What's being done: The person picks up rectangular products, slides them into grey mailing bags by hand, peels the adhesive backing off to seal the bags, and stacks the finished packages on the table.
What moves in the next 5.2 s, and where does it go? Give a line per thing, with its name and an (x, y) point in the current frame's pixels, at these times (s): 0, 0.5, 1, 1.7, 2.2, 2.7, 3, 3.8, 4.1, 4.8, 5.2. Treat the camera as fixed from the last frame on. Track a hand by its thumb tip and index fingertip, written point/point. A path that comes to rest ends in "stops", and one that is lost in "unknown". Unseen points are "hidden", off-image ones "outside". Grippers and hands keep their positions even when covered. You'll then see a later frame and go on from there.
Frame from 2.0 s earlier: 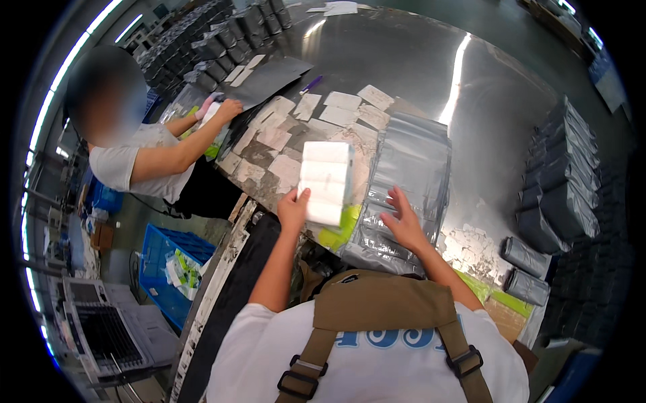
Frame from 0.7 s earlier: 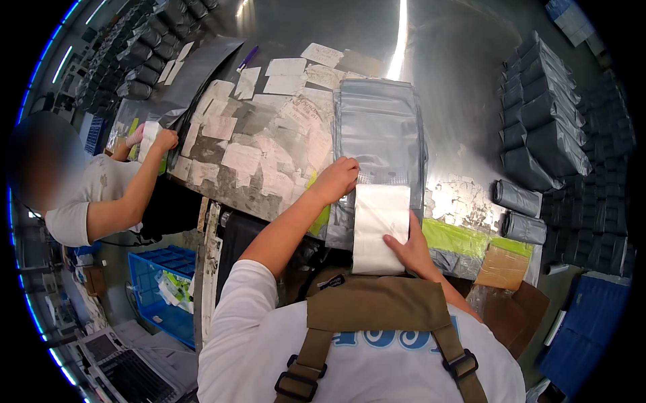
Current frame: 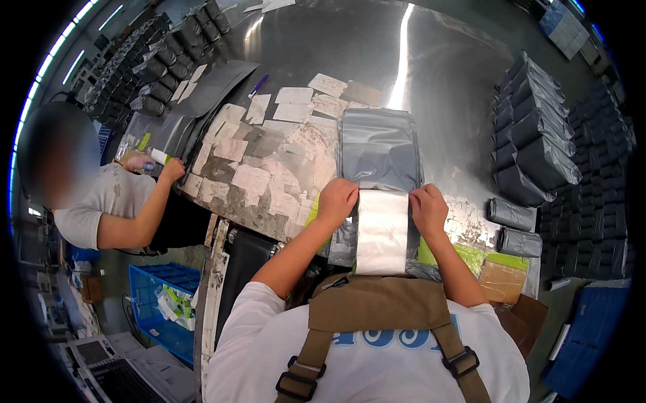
grey mailing bag: (380, 156) (380, 155) (387, 208) (380, 162) (375, 163) (375, 167) (372, 165) (370, 154) (376, 148) (512, 201) (511, 181)
left hand: (357, 193)/(356, 189) (354, 205)/(352, 203) (347, 265)/(344, 264) (357, 211)/(349, 209) (350, 205)/(350, 212) (342, 211)/(344, 210) (334, 221)/(348, 215) (344, 176)/(337, 178) (355, 177)/(352, 157) (234, 228)/(240, 234) (249, 218)/(246, 225)
right hand: (414, 198)/(415, 195) (409, 204)/(412, 202) (408, 267)/(410, 267) (374, 218)/(374, 201) (359, 229)/(360, 223) (492, 292)/(494, 288) (420, 223)/(412, 219) (400, 174)/(403, 174) (400, 157)/(405, 148) (533, 220)/(538, 185) (530, 200)/(534, 165)

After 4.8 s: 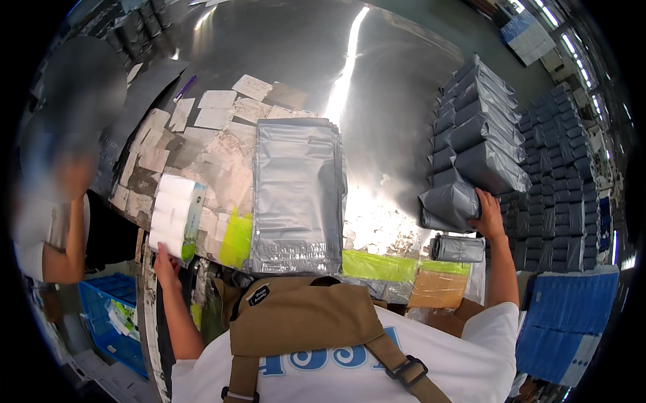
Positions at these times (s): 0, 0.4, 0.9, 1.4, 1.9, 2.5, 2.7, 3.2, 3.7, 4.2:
grey mailing bag: (449, 206) (450, 185) (454, 194) stops
white tissue pack: (178, 216) (182, 210) (253, 208) (333, 244) (299, 278) (295, 271) (295, 271) (295, 271) hidden hidden
grey mailing bag: (297, 194) (297, 194) (297, 194) (288, 186) (289, 187) (285, 190) (280, 193) (295, 181) (304, 230) (301, 208)
left hand: (160, 243)/(168, 248) (173, 233)/(172, 239) (241, 246)/(222, 242) (279, 228)/(279, 224) (274, 223)/(276, 220) (268, 233)/(267, 229) (269, 241)/(269, 238) (273, 223)/(272, 219) (275, 265)/(274, 262) (283, 244)/(276, 253)
right hand: (474, 225)/(480, 190) (471, 203)/(475, 168) (281, 246)/(293, 215) (345, 253)/(364, 225) (317, 284)/(327, 259) (331, 233)/(333, 232) (332, 233)/(334, 232) (333, 225)/(335, 222) (340, 262)/(340, 262) (298, 259)/(298, 254)

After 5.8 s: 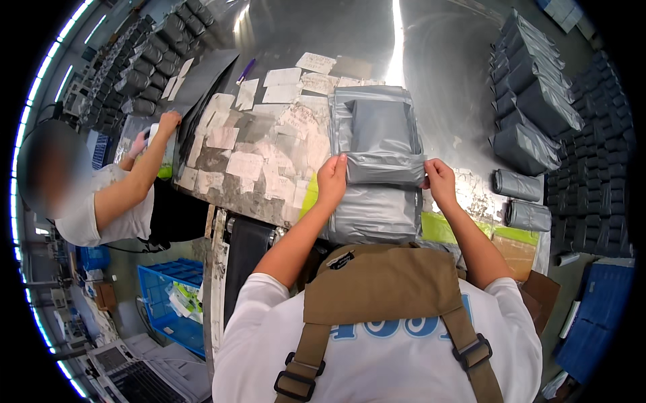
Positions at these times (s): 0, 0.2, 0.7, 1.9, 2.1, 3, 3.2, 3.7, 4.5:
grey mailing bag: (383, 141) (381, 141) (433, 125) (551, 126) (548, 109) hidden hidden hidden hidden
white tissue pack: hidden hidden hidden outside outside outside outside outside (220, 329)
left hand: (346, 161)/(344, 174) (350, 161)/(344, 162) (401, 163)/(400, 134) (378, 206)/(376, 196) (376, 208)/(376, 200) (369, 211)/(369, 204) (357, 223)/(356, 219) (329, 242)/(328, 236) (234, 304)/(231, 306)
right hand: (427, 165)/(422, 172) (408, 168)/(412, 169) (457, 126)/(444, 120) (526, 134)/(542, 148) (526, 118)/(540, 135) (508, 153)/(516, 144) (498, 169)/(505, 157) (500, 172)/(508, 163) (407, 201)/(403, 190)

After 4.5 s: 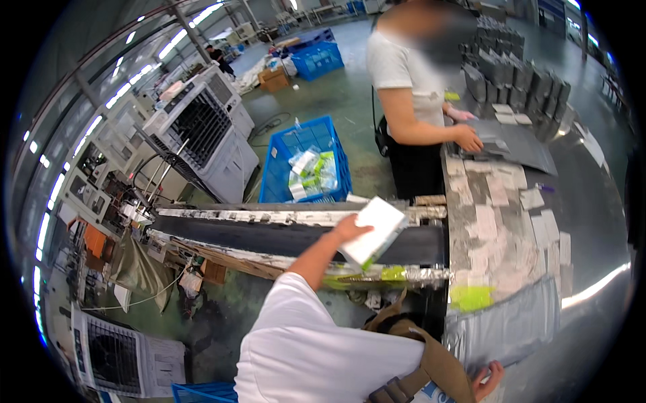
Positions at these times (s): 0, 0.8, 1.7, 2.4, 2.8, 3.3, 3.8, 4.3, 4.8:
white tissue pack: (372, 232) (511, 394) (455, 369) (455, 366) (455, 366) hidden hidden hidden hidden
grey mailing bag: (502, 324) (502, 324) (516, 329) (520, 329) (514, 331) (485, 354) (515, 341) stops
left hand: (371, 232)/(361, 225) (478, 342)/(490, 342) (479, 331)/(484, 333) (482, 336)/(486, 335) (476, 334)/(482, 331) (443, 341)/(445, 337) (470, 340)/(466, 333) (482, 330)/(475, 333) (476, 324)/(488, 326)
right hand: (486, 367)/(494, 362) outside (445, 381)/(455, 382) (484, 380)/(487, 381) (477, 379)/(484, 379) (444, 392)/(443, 393) (473, 366)/(483, 361) (469, 347)/(473, 346) outside

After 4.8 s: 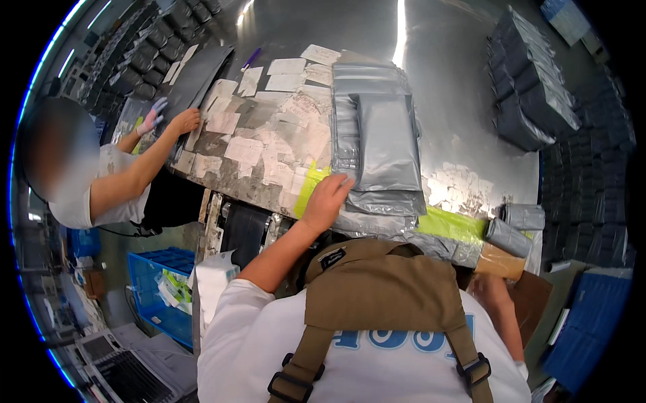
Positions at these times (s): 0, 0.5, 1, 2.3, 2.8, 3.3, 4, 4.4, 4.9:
grey mailing bag: (388, 149) (389, 149) (387, 139) (499, 136) (516, 150) (527, 148) stops
left hand: (345, 195)/(353, 182) (350, 196)/(362, 191) (358, 167)/(360, 168) (389, 181)/(385, 157) (376, 189)/(373, 167) (376, 181)/(371, 162) (337, 208)/(334, 196) (365, 206)/(367, 190) (359, 207)/(359, 191)
right hand: (474, 275)/(475, 274) (432, 196)/(429, 192) (432, 158)/(428, 167) (510, 165)/(520, 124) (526, 168)/(529, 133) (483, 153)/(494, 132) (379, 198)/(373, 176) (382, 170)/(379, 153) (381, 178)/(382, 170)

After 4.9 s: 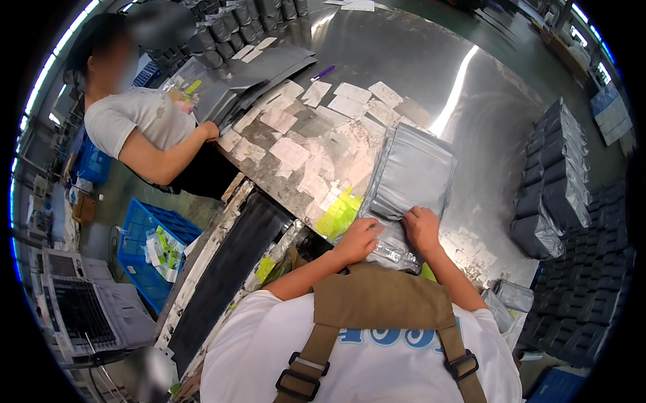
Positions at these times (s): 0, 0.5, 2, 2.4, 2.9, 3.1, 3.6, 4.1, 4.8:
white tissue pack: hidden hidden (228, 252) (297, 177) (440, 235) (461, 251) (408, 254) (402, 247) (402, 247)
left hand: (376, 242)/(381, 228) (369, 236)/(373, 226) (221, 245)/(218, 247) (290, 187)/(285, 179) (400, 220)/(402, 196) (395, 229)/(406, 216) (386, 212)/(388, 211) (392, 203)/(392, 200) (388, 207)/(388, 203)
right hand: (404, 223)/(407, 217) (404, 217)/(405, 215) (395, 256)/(389, 253) (370, 214)/(386, 182) (453, 250)/(461, 241) (468, 266)/(471, 259) (414, 267)/(430, 254) (438, 226)/(440, 224) (434, 233)/(438, 231)

